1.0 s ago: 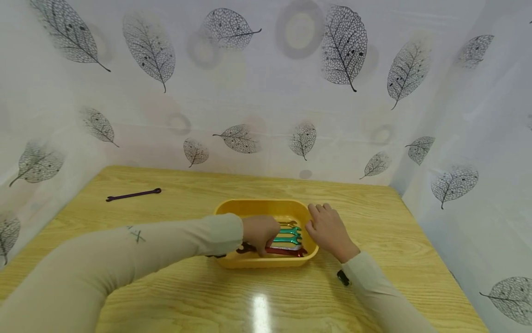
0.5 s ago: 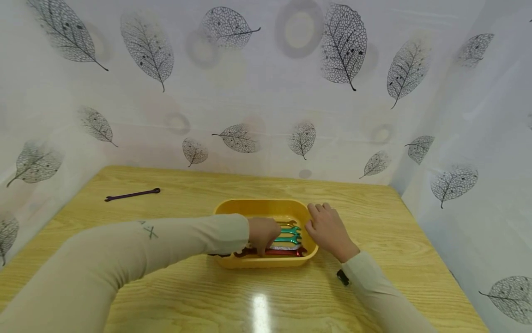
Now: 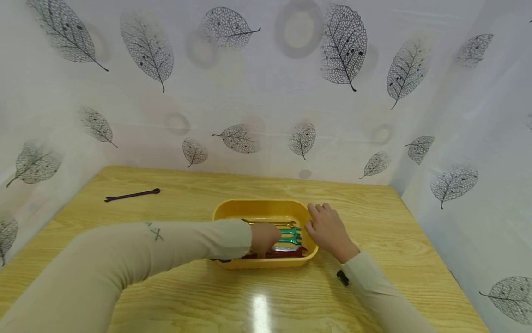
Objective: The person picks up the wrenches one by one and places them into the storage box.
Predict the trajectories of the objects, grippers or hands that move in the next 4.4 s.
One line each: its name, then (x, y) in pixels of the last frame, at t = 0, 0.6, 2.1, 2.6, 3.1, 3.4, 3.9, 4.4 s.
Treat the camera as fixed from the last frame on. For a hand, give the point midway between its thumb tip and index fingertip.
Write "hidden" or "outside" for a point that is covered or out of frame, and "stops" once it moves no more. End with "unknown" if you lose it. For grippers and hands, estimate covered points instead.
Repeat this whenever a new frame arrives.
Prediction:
left hand: (264, 257) (267, 253) (263, 255) (269, 254) (268, 233) (259, 212) (228, 184) (182, 169)

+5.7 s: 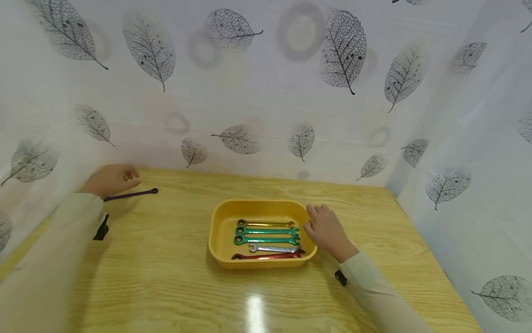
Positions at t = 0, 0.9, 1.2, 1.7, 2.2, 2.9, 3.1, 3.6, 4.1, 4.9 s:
left hand: (138, 182) (140, 195) (140, 195) (136, 196) (135, 197) (134, 197) (133, 197) (130, 198) stops

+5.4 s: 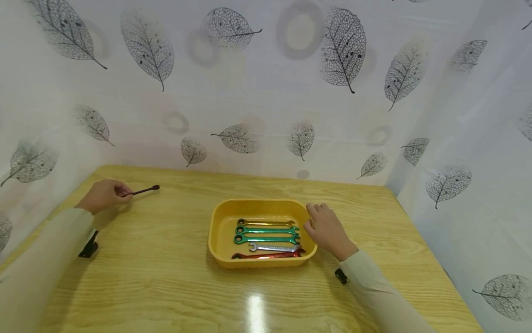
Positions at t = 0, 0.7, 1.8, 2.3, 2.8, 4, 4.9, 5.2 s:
purple wrench: (133, 193) (144, 181) (191, 182) (229, 189) (249, 193) (266, 214) (268, 227) (267, 229)
left hand: (130, 197) (138, 187) (183, 187) (220, 193) (240, 197) (259, 217) (262, 230) (262, 234)

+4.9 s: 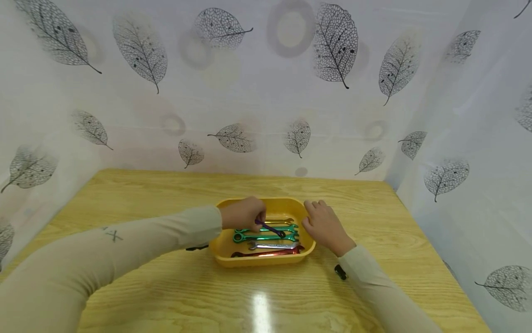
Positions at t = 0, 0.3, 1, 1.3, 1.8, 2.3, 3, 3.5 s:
purple wrench: (265, 226) (264, 227) (262, 230) (259, 231) (255, 237) (252, 240) stops
left hand: (260, 228) (260, 232) (256, 233) (254, 235) (250, 237) stops

